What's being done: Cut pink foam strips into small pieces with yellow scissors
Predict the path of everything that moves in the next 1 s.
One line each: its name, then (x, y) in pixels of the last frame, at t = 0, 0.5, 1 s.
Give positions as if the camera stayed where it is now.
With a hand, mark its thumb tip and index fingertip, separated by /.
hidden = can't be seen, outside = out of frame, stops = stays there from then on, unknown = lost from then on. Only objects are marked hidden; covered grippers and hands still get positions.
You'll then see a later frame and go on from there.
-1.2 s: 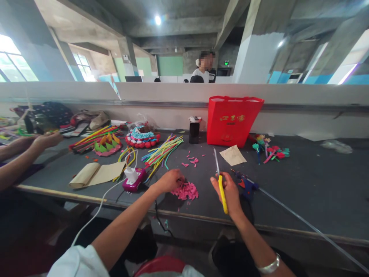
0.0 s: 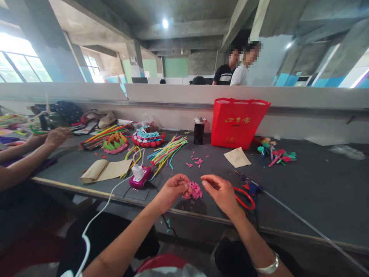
short pink foam strip: hidden (191, 190) (188, 198)
left hand: (190, 185)/(189, 183) (191, 193)/(192, 190) (187, 201)/(187, 203)
right hand: (204, 182)/(200, 180) (192, 193)/(191, 194) (192, 201)/(192, 202)

